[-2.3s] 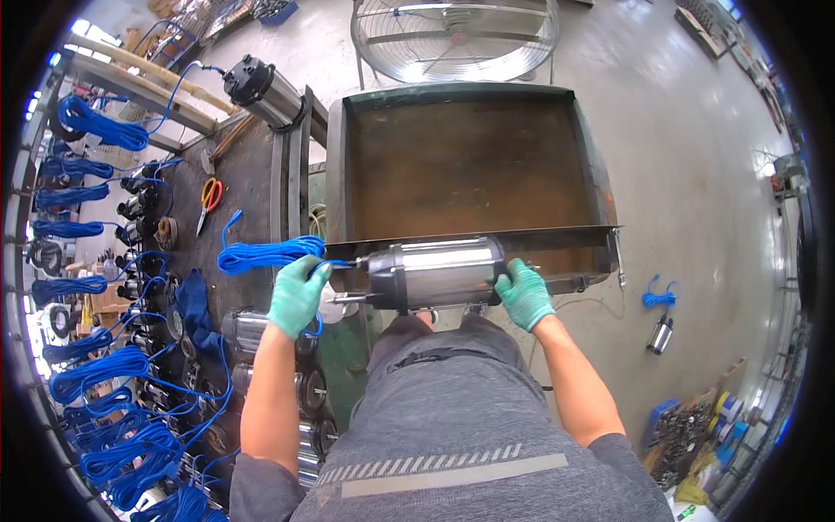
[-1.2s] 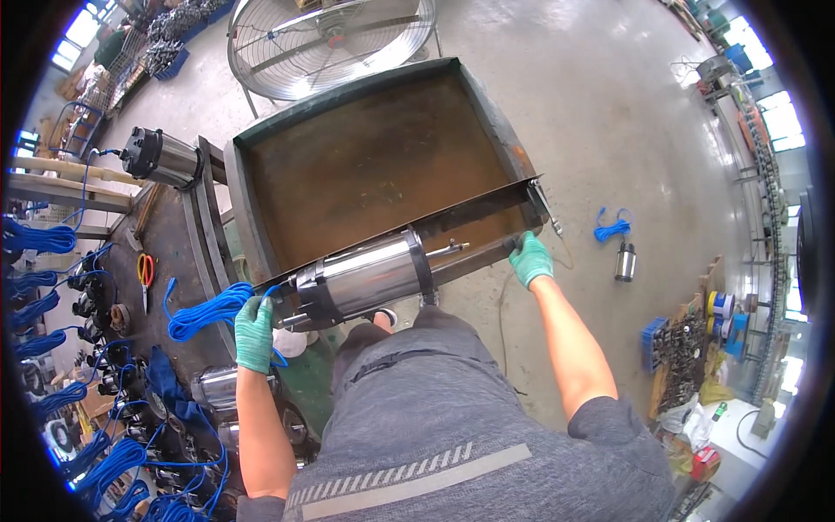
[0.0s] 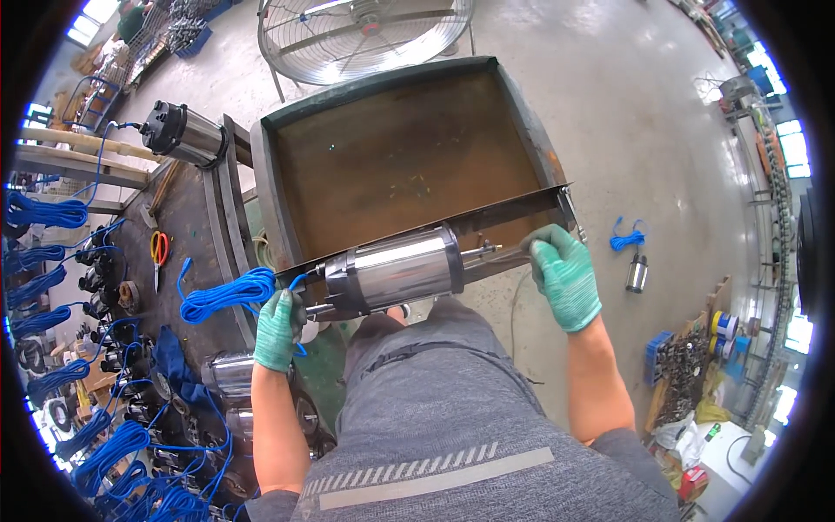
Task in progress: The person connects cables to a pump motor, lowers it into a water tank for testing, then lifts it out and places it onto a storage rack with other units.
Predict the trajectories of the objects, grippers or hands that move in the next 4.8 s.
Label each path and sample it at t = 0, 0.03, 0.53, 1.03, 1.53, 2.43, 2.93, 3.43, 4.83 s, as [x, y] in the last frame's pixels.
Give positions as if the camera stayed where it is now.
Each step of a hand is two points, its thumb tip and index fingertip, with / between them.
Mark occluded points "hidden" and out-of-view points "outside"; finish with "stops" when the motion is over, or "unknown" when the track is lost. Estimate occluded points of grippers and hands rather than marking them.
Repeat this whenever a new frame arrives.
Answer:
steel pump motor with black end caps: [394, 270] [394, 270] [394, 271] [363, 212] [372, 179] [392, 190] stops
thin metal lifting hook: [522, 248] [521, 248] [511, 248] [503, 182] [463, 155] [469, 176] stops
short metal tube fitting: [320, 311] [320, 310] [318, 308] [273, 252] [308, 210] [338, 214] stops
left hand: [286, 289]/[299, 302] [286, 287]/[299, 301] [288, 310]/[295, 335] [233, 232]/[245, 254] [290, 188]/[296, 203] [316, 219]/[314, 224] [320, 227]/[314, 231] stops
right hand: [534, 246]/[527, 250] [538, 241]/[530, 245] [532, 222]/[520, 228] [535, 137]/[521, 146] [470, 122]/[463, 128] [474, 165]/[473, 168] [477, 159]/[476, 167] stops

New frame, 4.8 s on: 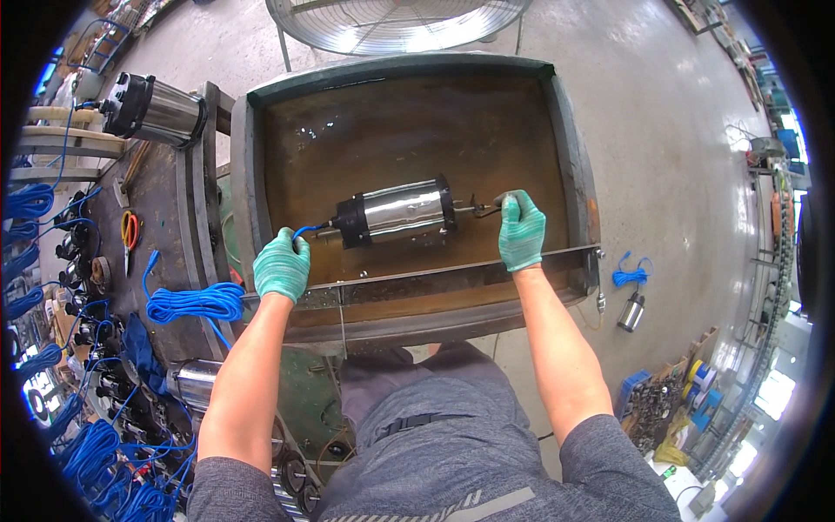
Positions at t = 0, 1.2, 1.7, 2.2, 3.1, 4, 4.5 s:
steel pump motor with black end caps: [395, 213] [396, 212] [396, 212] [395, 212] [394, 212] [341, 251] [360, 356]
thin metal lifting hook: [492, 210] [491, 210] [492, 210] [491, 208] [492, 208] [543, 261] [549, 361]
short metal tube fitting: [327, 234] [327, 233] [328, 233] [327, 233] [326, 234] [228, 285] [262, 380]
right hand: [508, 193]/[502, 200] [507, 193]/[501, 200] [507, 193]/[501, 201] [506, 193]/[501, 201] [509, 191]/[504, 199] [631, 206]/[596, 230] [629, 321]/[595, 342]

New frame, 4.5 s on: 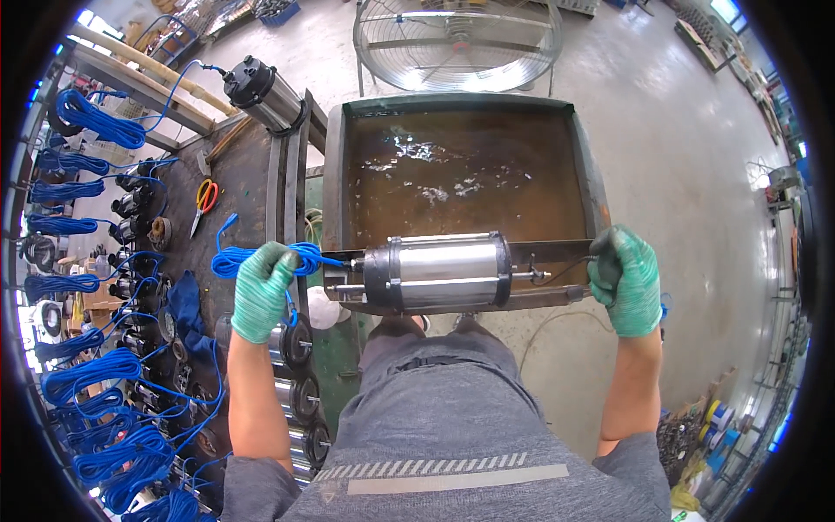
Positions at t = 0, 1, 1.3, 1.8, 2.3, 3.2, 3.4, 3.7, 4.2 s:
steel pump motor with black end caps: [436, 271] [445, 280] stops
thin metal lifting hook: [571, 266] [544, 330] [563, 319] [575, 293] hidden hidden hidden hidden hidden
short metal tube fitting: [348, 288] [365, 292] [365, 292] [365, 292] [373, 295] stops
dark metal socket wrench: hidden hidden hidden hidden [525, 288] [530, 268] stops
left hand: [297, 255]/[298, 260] [311, 281]/[312, 286] [312, 296]/[308, 283] [344, 335]/[334, 317] [368, 312]/[369, 288] [364, 295]/[366, 297] [362, 279]/[366, 295] [361, 304]/[365, 287] [370, 312]/[365, 284]
right hand: [619, 229]/[600, 249] [556, 337]/[549, 330] [567, 323]/[568, 319] [571, 298]/[580, 282] [528, 291]/[532, 282] [526, 267]/[532, 274] [526, 272]/[527, 260] [527, 273]/[528, 261] [529, 259]/[539, 269]

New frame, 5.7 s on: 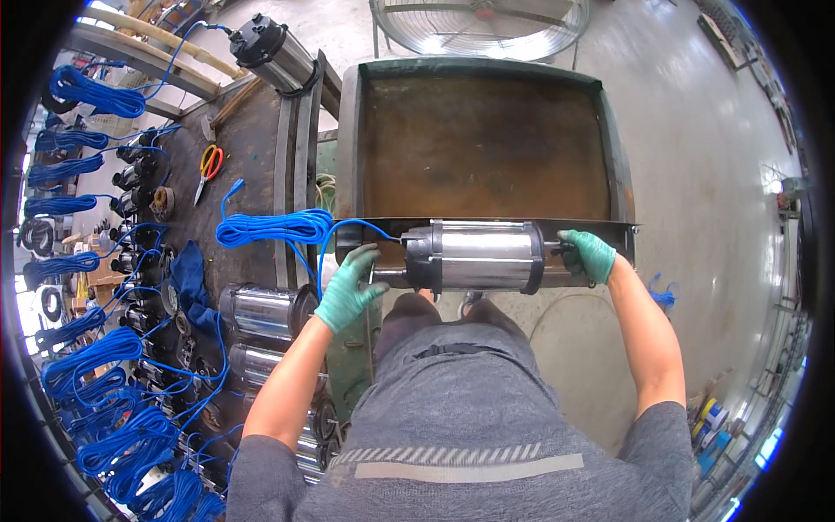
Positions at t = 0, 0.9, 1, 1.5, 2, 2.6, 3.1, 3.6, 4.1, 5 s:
steel pump motor with black end caps: [474, 256] [474, 257] [473, 256] [469, 254] [468, 252] [465, 251] [457, 249] [463, 251] [448, 249] [478, 256]
short metal tube fitting: [388, 273] [365, 265] [352, 249] [338, 239] [349, 234] hidden hidden hidden hidden hidden
dark metal socket wrench: [561, 245] [561, 248] [559, 246] [555, 244] [550, 243] [541, 242] [528, 239] [534, 242] [610, 243] hidden
left hand: [380, 267]/[376, 254] [341, 250]/[346, 274] [331, 240]/[341, 262] [324, 236]/[331, 241] [412, 277]/[393, 261] [397, 273]/[381, 258] [388, 272]/[367, 255] [392, 272]/[381, 259] [390, 272]/[378, 261] [303, 212]/[304, 220]
right hand: [561, 232]/[559, 252] [562, 231]/[561, 249] [561, 232]/[559, 249] [555, 244]/[560, 252] [553, 258]/[561, 252] [547, 233]/[542, 242] [542, 253]/[533, 245] [542, 233]/[534, 234] [618, 249]/[617, 247] [535, 252]/[542, 240]

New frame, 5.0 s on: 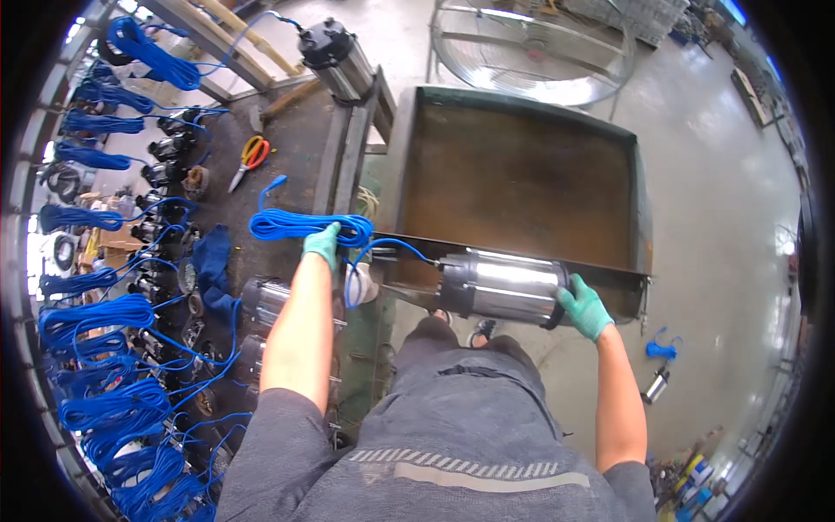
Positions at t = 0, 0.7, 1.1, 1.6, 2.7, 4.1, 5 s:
steel pump motor with black end caps: [502, 287] [496, 291] [490, 292] [247, 287] [290, 245] stops
coiled blue power cable: [311, 228] [201, 255] [95, 318] [43, 278] [126, 280] [97, 223] [89, 234]
left hand: [337, 220]/[337, 228] [199, 250]/[214, 233] [54, 317]/[52, 262] unknown
right hand: [556, 289]/[563, 279] [562, 280]/[559, 271] [559, 279]/[549, 263] [361, 238]/[364, 248] [380, 250]/[378, 237] [393, 246]/[385, 234] [574, 377]/[578, 365]

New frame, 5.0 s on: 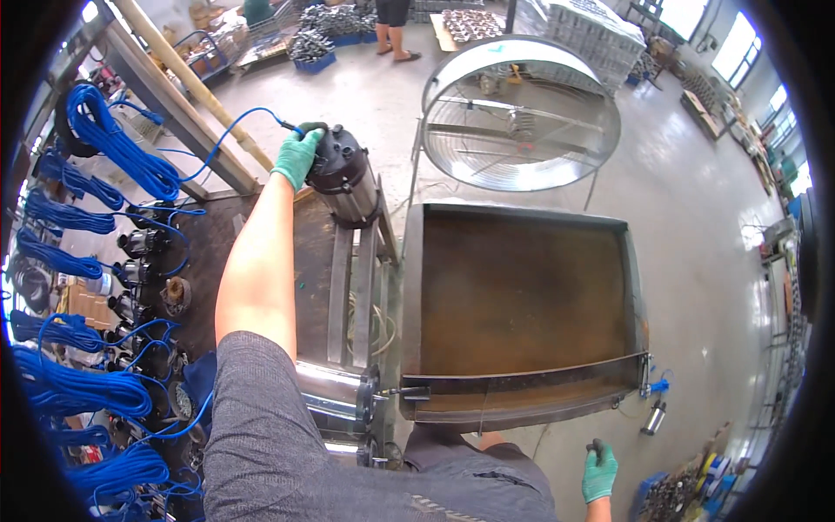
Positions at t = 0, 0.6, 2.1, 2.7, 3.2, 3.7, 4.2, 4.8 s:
steel pump motor with black end caps: [342, 176] [328, 265] [501, 398] [497, 384] [496, 379] [506, 375] [508, 373] [513, 377]
coiled blue power cable: [123, 144] [123, 144] [123, 144] [123, 144] [133, 147] [98, 137] [90, 145] [252, 498]
left hand: [321, 127]/[326, 123] [280, 227]/[294, 223] [456, 388]/[468, 374] [356, 337]/[358, 309] [197, 164]/[188, 162] [157, 155]/[146, 148] [133, 185]/[134, 165] [281, 503]/[280, 479]
right hand: [595, 452]/[596, 441] [558, 416]/[558, 405] [558, 382]/[555, 384] [552, 380]/[544, 382] [552, 382]/[550, 386] [558, 384]/[553, 386] [557, 383]/[557, 377] [561, 383]/[550, 387]

